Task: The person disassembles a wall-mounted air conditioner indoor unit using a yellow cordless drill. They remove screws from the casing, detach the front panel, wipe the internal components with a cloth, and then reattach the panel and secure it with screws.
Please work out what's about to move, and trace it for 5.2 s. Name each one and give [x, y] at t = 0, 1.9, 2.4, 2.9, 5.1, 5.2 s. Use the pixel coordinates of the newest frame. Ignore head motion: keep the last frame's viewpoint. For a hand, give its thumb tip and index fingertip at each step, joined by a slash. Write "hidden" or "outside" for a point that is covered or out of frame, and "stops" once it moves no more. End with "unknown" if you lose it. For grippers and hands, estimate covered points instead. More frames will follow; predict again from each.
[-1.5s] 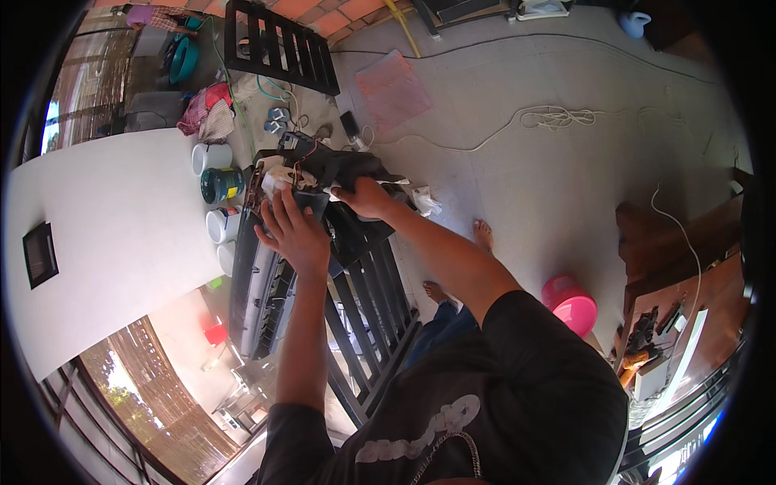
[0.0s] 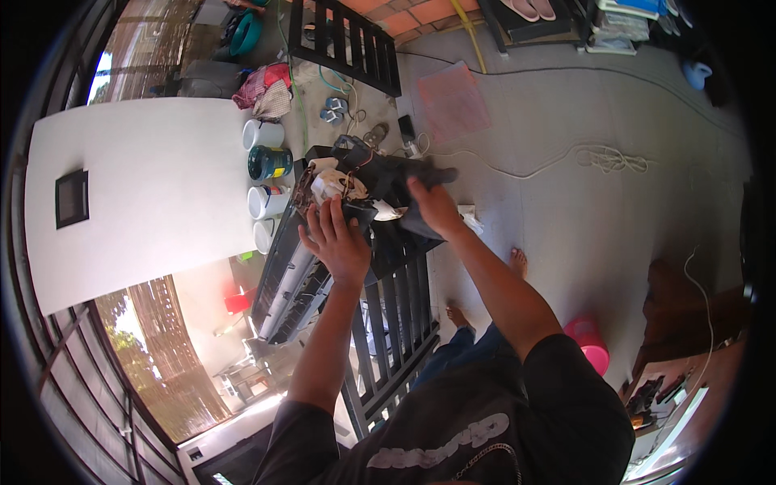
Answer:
dark grey cloth with yellow trim: [410, 188] [388, 131] [392, 114] [380, 144] [286, 243] [296, 266]
left hand: [352, 221]/[334, 196] [370, 226]/[358, 189] [376, 219]/[357, 186] [372, 230]/[358, 196] [304, 308]/[298, 284] [302, 316]/[301, 292]
right hand: [406, 184]/[413, 197] [387, 140]/[407, 144] [396, 124]/[412, 130] [381, 137]/[397, 138] [282, 257]/[278, 223] [297, 283]/[292, 249]

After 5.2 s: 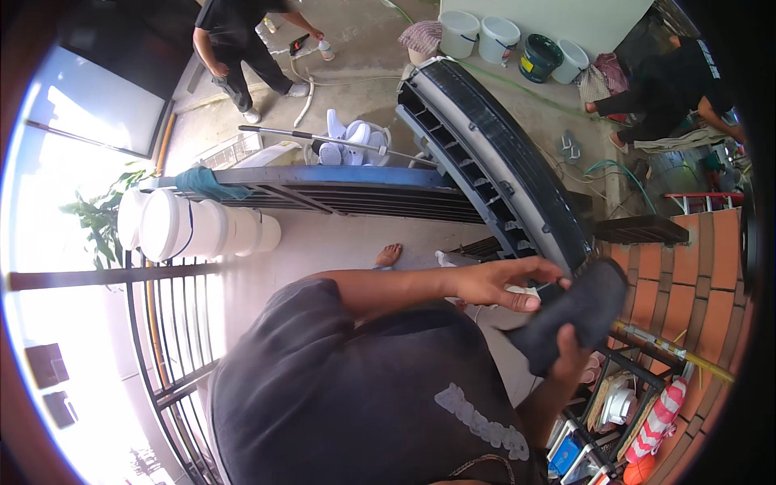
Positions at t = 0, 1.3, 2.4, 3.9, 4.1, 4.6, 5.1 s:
dark grey cloth with yellow trim: [575, 315] [400, 198] hidden hidden hidden hidden hidden
white electrical control box with wires: hidden [284, 464] [273, 466] outside outside outside outside
left hand: [532, 298]/[544, 284] [407, 169]/[417, 161] [433, 413]/[439, 412] outside outside outside/[409, 482] [449, 483]/[426, 471]
right hand: [571, 335]/[581, 299] [398, 344]/[402, 343] [283, 444]/[278, 439] outside outside [386, 475]/outside [372, 471]/outside

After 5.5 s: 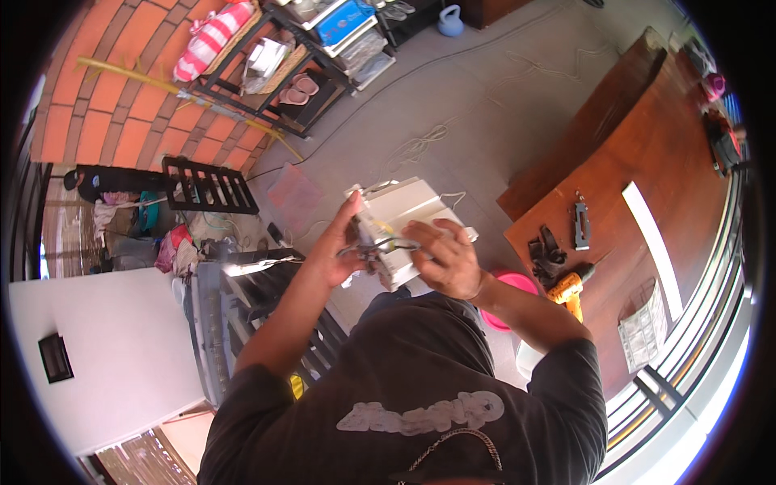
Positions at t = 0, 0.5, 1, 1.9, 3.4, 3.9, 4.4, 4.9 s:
white electrical control box with wires: [400, 230] [376, 241] [337, 267] [287, 314] [264, 346] [267, 342] [271, 342] [271, 349]
dark brown rag: [547, 257] [549, 244] [538, 237] [407, 235] [292, 247] [308, 241] [318, 259] [355, 206]
left hand: [347, 194]/[375, 212] [354, 243]/[349, 213] [318, 283]/[319, 223] [265, 343]/[264, 277] [249, 321]/[255, 289] [259, 315]/[256, 287] [265, 322]/[250, 283] [252, 336]/[245, 292]
right hand: [418, 263]/[421, 257] [517, 253]/[528, 238] [553, 244]/[538, 222] [421, 254]/[410, 238] [291, 248]/[287, 253] [313, 272]/[326, 270] [329, 267]/[323, 267] [349, 199]/[345, 197]

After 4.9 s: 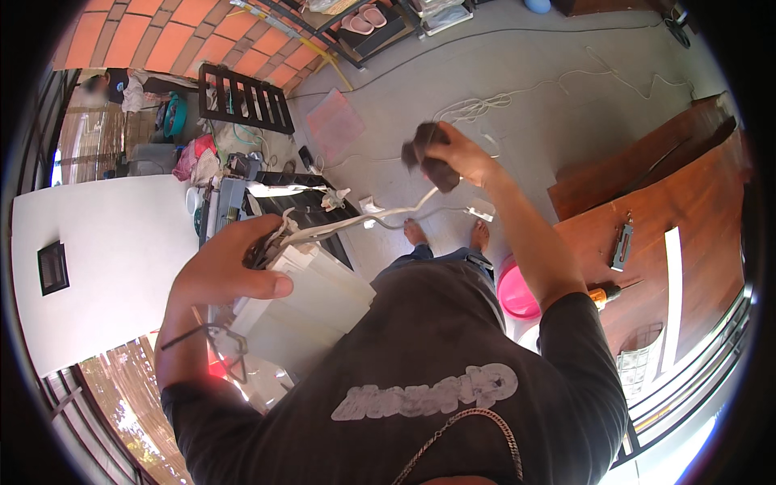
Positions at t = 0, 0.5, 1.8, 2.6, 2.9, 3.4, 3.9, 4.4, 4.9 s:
white electrical control box with wires: [303, 303] [302, 309] [186, 328] [340, 252] [344, 212] [372, 206] [381, 237] [344, 188] [350, 164]
dark brown rag: [429, 155] [401, 219] [553, 147] [414, 166] [365, 245] [336, 223] [399, 159] [371, 213] [356, 229]
left hand: [287, 289]/[281, 227] [290, 294]/[292, 231] [153, 277]/[177, 235] [310, 193]/[326, 197] [311, 173]/[327, 180] [321, 179]/[337, 174] [362, 207]/[335, 185] [284, 163]/[317, 162] [279, 182]/[312, 174]
right hand: [419, 145]/[412, 141] [395, 200]/[372, 216] [557, 131]/[549, 142] [418, 198]/[400, 175] [417, 278]/[372, 272] [352, 231]/[326, 215] [381, 171]/[364, 131] [394, 237]/[361, 205] [387, 228]/[365, 201]

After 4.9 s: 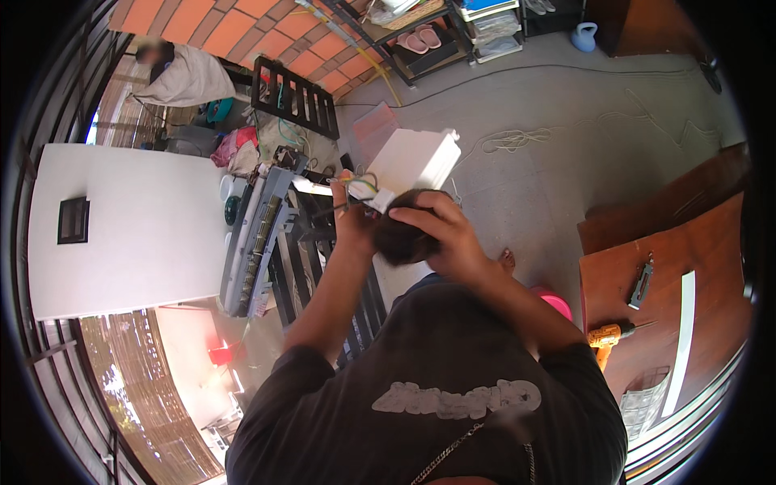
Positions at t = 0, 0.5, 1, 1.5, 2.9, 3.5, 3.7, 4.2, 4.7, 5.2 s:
white electrical control box with wires: [404, 172] [392, 191] [390, 222] [355, 207] [404, 260] [325, 207] [310, 172] [289, 100] [251, 120] [279, 113]
dark brown rag: [406, 230] [431, 209] [466, 199] [431, 200] hidden hidden hidden hidden hidden hidden
left hand: [335, 177]/[366, 175] [360, 196]/[404, 188] [343, 199]/[392, 199] [381, 212]/[402, 208] [400, 297]/[389, 235] [331, 243]/[334, 201] [305, 201]/[306, 169] [253, 131]/[229, 126] [241, 134]/[250, 137] [279, 123]/[279, 125]
right hand: [434, 234]/[420, 205] [435, 210]/[435, 180] [460, 220]/[453, 184] [440, 237]/[430, 200] [430, 200]/[421, 198] [342, 185]/[351, 199] [313, 147]/[318, 161] [302, 69]/[286, 99] [259, 105]/[256, 109] [286, 95]/[255, 119]

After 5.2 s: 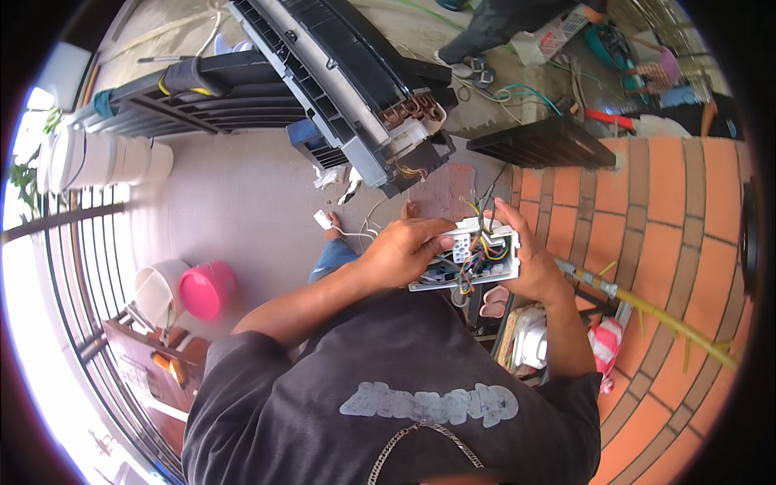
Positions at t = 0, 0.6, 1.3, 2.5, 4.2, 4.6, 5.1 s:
white electrical control box with wires: [467, 252] [490, 203] [468, 169] [427, 145] [398, 167] [406, 160] [408, 158]
left hand: [449, 243]/[454, 230] [421, 177]/[412, 178] [422, 218]/[409, 190] [398, 197]/[383, 192] [359, 210]/[356, 220] [367, 203]/[361, 219] [371, 210]/[363, 211]
right hand: [486, 271]/[499, 201] [515, 215]/[517, 178] [497, 179]/[491, 132] [459, 155]/[437, 106] [450, 170]/[448, 134] [445, 165]/[437, 126] [448, 159]/[438, 126]

